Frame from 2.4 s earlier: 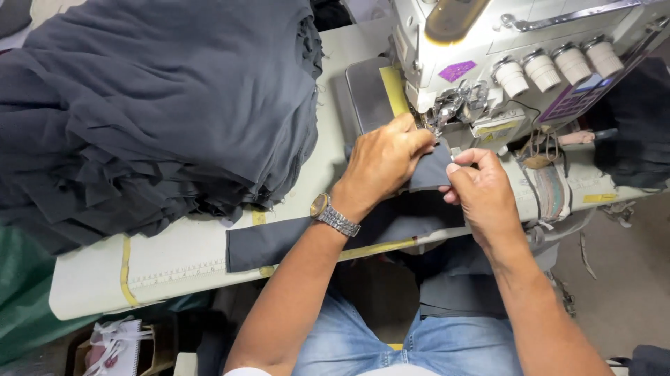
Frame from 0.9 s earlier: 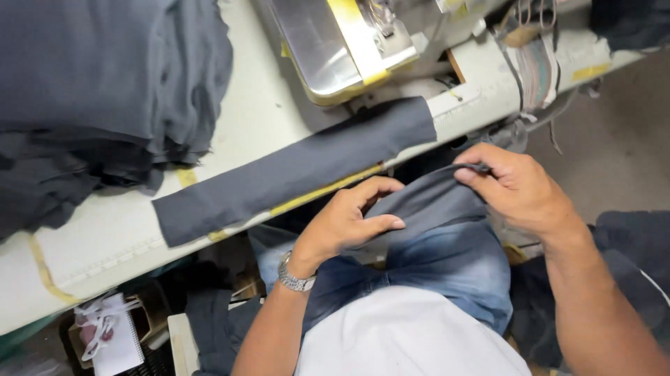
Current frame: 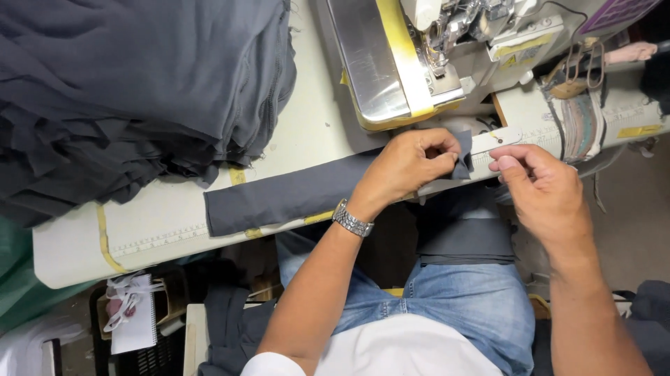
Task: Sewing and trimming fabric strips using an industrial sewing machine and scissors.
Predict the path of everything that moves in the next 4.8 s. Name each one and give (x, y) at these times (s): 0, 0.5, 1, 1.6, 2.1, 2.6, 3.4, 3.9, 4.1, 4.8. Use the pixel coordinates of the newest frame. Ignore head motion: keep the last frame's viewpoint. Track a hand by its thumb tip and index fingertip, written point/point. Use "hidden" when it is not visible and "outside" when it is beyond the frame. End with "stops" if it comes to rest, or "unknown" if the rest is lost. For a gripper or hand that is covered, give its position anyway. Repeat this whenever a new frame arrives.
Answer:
dark gray fabric strip: (325, 190) (304, 194) (322, 199) (405, 242) (424, 215) (429, 115) (421, 106) outside (358, 39) (459, 252)
left hand: (448, 161)/(454, 164) (412, 187)/(386, 153) (145, 218)/(139, 212) (414, 215)/(405, 217) (423, 167)/(422, 160) (427, 75)/(424, 79) (423, 66)/(417, 68) outside (329, 8)/(335, 14) (458, 199)/(453, 191)
right hand: (505, 161)/(494, 155) (425, 153)/(439, 177) (483, 161)/(485, 153) (439, 218)/(431, 210) (459, 169)/(455, 161) (456, 109)/(462, 100) (452, 98)/(457, 76) (461, 96)/(470, 75) (487, 155)/(489, 133) (520, 227)/(518, 209)

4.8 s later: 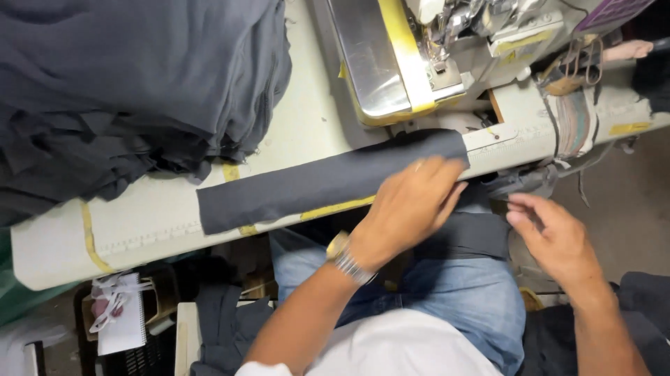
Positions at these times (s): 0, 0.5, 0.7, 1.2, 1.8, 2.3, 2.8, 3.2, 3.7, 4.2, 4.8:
dark gray fabric strip: (330, 183) (326, 188) (325, 185) (306, 190) (340, 198) (409, 235) (408, 232) (439, 125) (429, 100) outside (436, 188)
left hand: (454, 193)/(449, 185) (450, 160)/(456, 165) (449, 158)/(454, 161) (397, 186)/(363, 149) (165, 210)/(162, 203) (409, 212)/(403, 214) (411, 213)/(410, 201) (438, 100)/(440, 95) (427, 65)/(421, 71) outside (443, 201)/(443, 178)
right hand: (512, 221)/(510, 203) (486, 163)/(475, 158) (464, 152)/(459, 153) (390, 163)/(403, 178) (463, 169)/(469, 157) (433, 215)/(425, 208) (424, 218)/(413, 217) (461, 112)/(465, 99) (452, 92)/(461, 91) (459, 83)/(466, 87) (448, 191)/(436, 181)

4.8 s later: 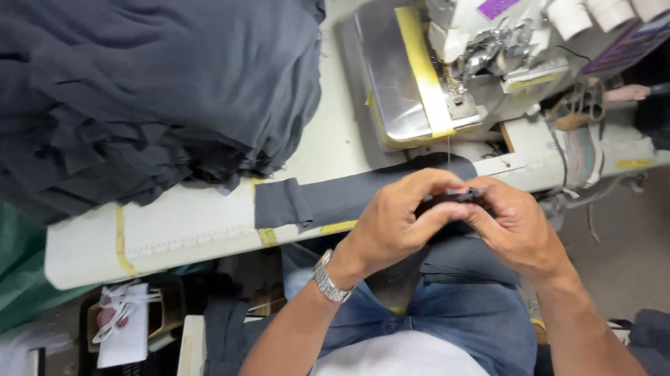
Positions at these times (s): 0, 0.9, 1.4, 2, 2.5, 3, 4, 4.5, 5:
dark gray fabric strip: (452, 201) (473, 264) stops
dark gray fabric strip: (351, 196) (363, 197) (377, 192) (389, 242) (439, 249) (429, 249) (455, 123) (431, 88) (390, 40)
left hand: (462, 209)/(462, 189) (466, 198)/(458, 181) (420, 210)/(418, 180) (286, 225)/(280, 217) (443, 225)/(434, 229) (438, 233)/(432, 226) (456, 92)/(452, 92) (430, 57)/(425, 57) (377, 13)/(375, 22)
right hand: (463, 205)/(452, 196) (524, 232)/(520, 223) (492, 178)/(502, 192) (497, 212)/(501, 202) (458, 234)/(453, 225) (446, 251)/(434, 236) (478, 124)/(483, 117) (470, 102)/(478, 111) (494, 148)/(497, 142)

